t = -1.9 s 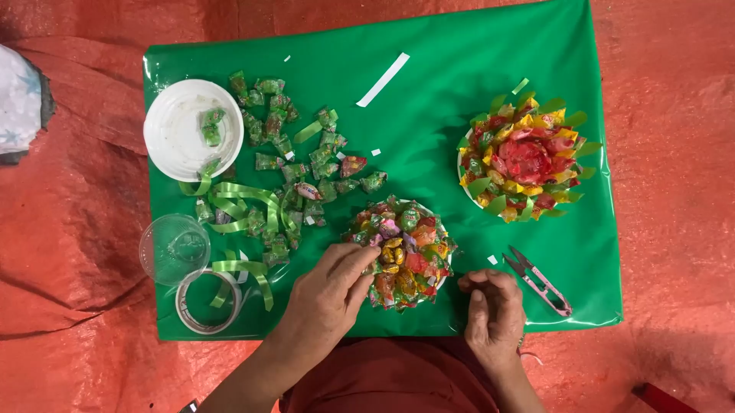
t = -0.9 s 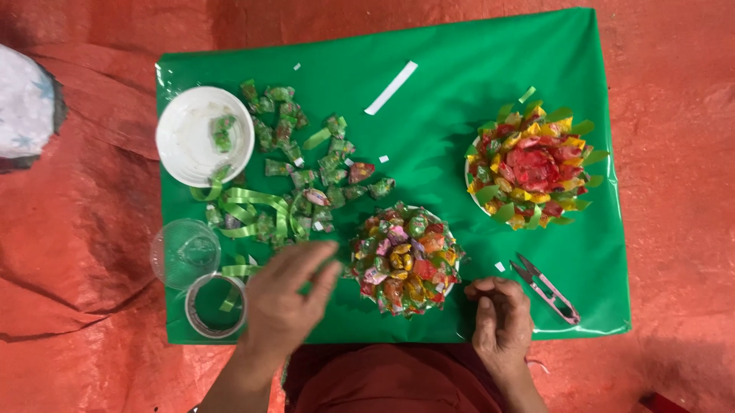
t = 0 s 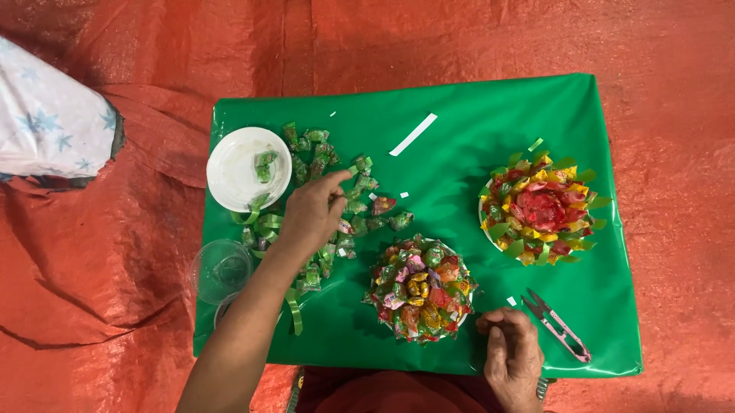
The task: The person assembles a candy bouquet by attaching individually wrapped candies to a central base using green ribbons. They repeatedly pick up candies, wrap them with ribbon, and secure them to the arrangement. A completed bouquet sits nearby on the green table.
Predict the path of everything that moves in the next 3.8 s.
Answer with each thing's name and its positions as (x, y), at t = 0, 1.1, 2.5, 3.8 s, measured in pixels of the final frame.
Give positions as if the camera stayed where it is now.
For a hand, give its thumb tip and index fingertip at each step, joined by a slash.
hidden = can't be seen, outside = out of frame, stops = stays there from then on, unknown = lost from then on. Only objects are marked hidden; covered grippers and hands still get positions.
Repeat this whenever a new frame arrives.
green wrapped candy: hidden (359, 238) (416, 358) (367, 280)
left hand: (344, 198)/(350, 172) (355, 244)/(360, 212) (410, 358)/(412, 305) (369, 306)/(367, 290)
right hand: (497, 331)/(502, 313) (497, 329)/(496, 313) (450, 388)/(443, 350) (428, 265)/(399, 274)

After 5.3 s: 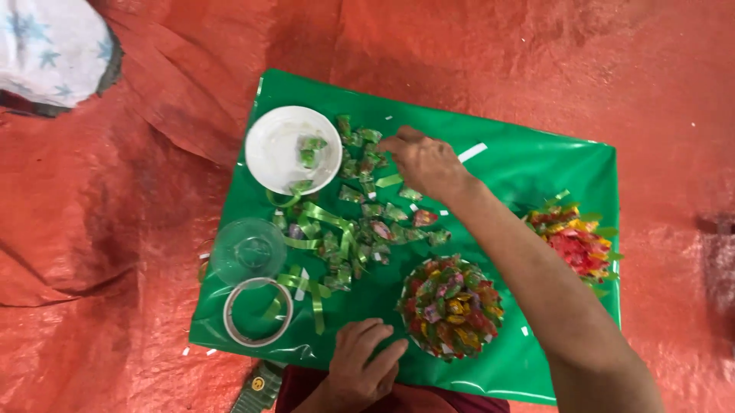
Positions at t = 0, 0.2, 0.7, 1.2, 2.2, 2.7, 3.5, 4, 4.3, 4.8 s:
green wrapped candy: (367, 164) (376, 180) (406, 239) (456, 312) (472, 279) (469, 279) (475, 280) stops
left hand: (399, 354)/(405, 344) (402, 353)/(406, 341) (388, 311)/(389, 289) (442, 330)/(447, 308) (452, 290)/(457, 268) (454, 292)/(458, 271) (455, 295)/(461, 276) (456, 295)/(462, 276) (456, 294)/(464, 276) (455, 289)/(462, 274)
right hand: (401, 155)/(381, 146) (381, 170)/(355, 160) (406, 257)/(417, 258) (480, 312)/(456, 290) (488, 290)/(486, 276) (486, 290)/(481, 278) (491, 287)/(483, 276) (491, 283)/(486, 277) (491, 283)/(483, 279) (494, 289)/(479, 271)

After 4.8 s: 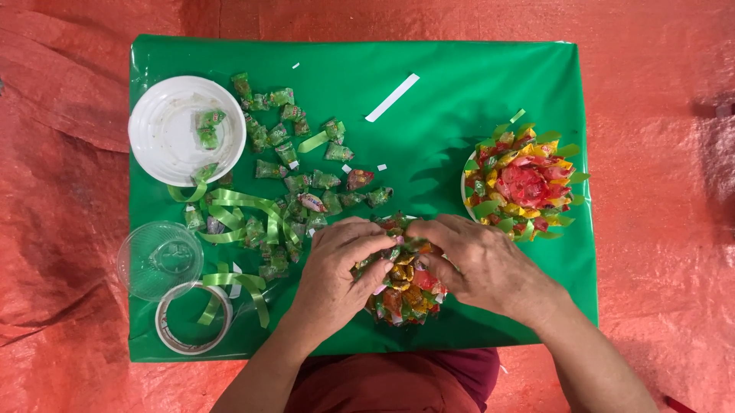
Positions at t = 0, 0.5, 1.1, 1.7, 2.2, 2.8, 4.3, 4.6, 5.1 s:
green wrapped candy: (407, 244) (420, 239) (463, 270) (457, 252) (454, 255) (437, 277) hidden hidden hidden
left hand: (388, 260)/(394, 241) (389, 261)/(394, 240) (405, 266)/(410, 248) (415, 267)/(432, 258) (408, 264)/(430, 258) (384, 262)/(394, 247) (346, 282)/(348, 244) (333, 267)/(338, 226) (318, 303)/(317, 259)
right hand: (427, 253)/(408, 236) (438, 242)/(430, 244) (479, 255)/(472, 259) (474, 245)/(467, 245) (474, 247)/(467, 252) (457, 273)/(435, 276) (492, 303)/(488, 284) (474, 331)/(484, 286) (475, 282)/(483, 235)

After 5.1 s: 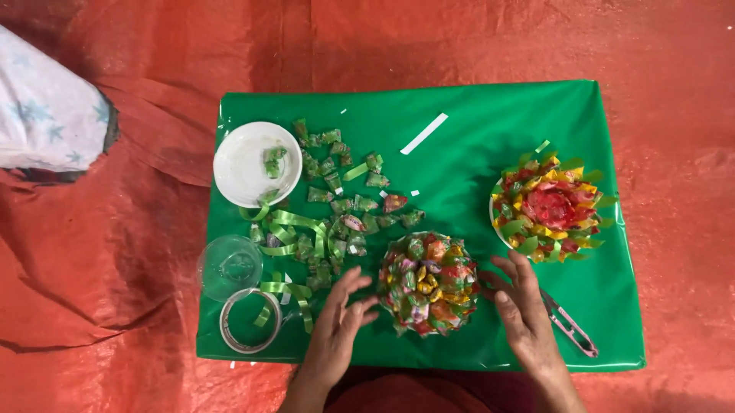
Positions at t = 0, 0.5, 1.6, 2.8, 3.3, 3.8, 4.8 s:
green wrapped candy: (365, 204) hidden (444, 389) (439, 308) (439, 307) hidden hidden
left hand: (356, 306)/(356, 270) (362, 214)/(371, 204) (434, 396)/(447, 360) (369, 311)/(366, 286) (377, 316)/(375, 292) (364, 305)/(358, 268) (360, 312)/(360, 278)
right hand: (503, 297)/(511, 253) (519, 341)/(526, 322) (460, 405)/(454, 393) (453, 306)/(452, 310) (458, 306)/(449, 307) (508, 336)/(520, 303) (502, 326)/(517, 288)

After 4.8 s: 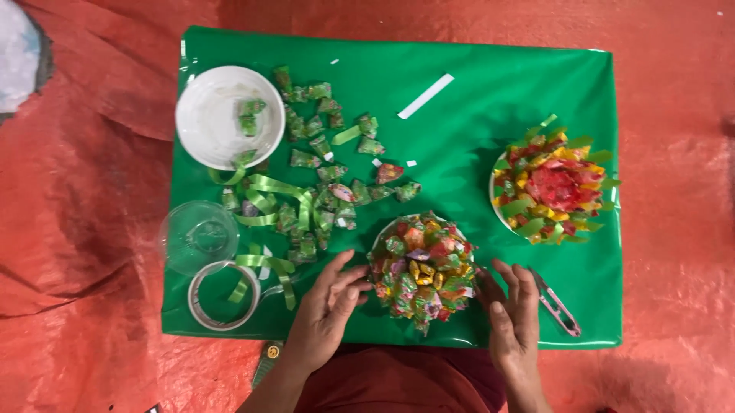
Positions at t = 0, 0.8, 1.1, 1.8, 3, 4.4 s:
green wrapped candy: (361, 192) (361, 192) (357, 189) (403, 247) (422, 239) (421, 245)
left hand: (352, 290)/(351, 253) (361, 197)/(353, 169) (361, 203)/(357, 180) (396, 256)/(400, 230) (413, 246)/(419, 229) (416, 252)/(413, 248)
right hand: (498, 306)/(515, 268) (515, 317)/(518, 302) (512, 317)/(518, 300) (512, 316)/(515, 301) (511, 313)/(504, 306) (510, 312)/(499, 307)

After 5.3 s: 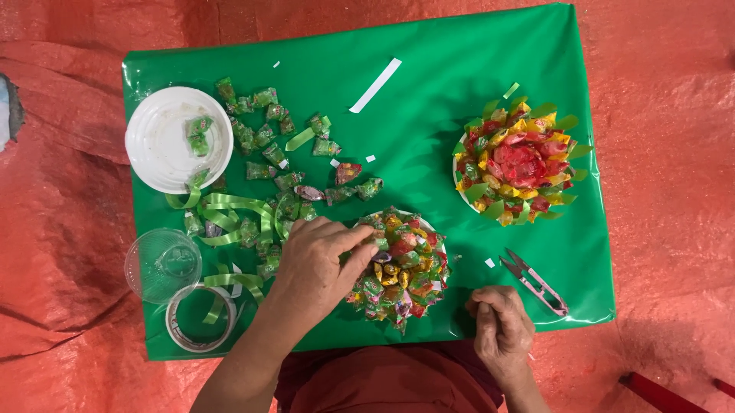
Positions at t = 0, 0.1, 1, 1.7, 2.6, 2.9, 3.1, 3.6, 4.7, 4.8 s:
green wrapped candy: (276, 111) (276, 111) hidden (351, 254) (362, 264) stops
left hand: (373, 250)/(370, 227) (350, 236)/(351, 213) (279, 115)/(290, 105) (355, 265)/(350, 244) (364, 273)/(364, 253) (345, 273)/(341, 235) (337, 292)/(325, 249) (365, 336)/(333, 310) (323, 231)/(308, 212) (325, 221)/(313, 198)

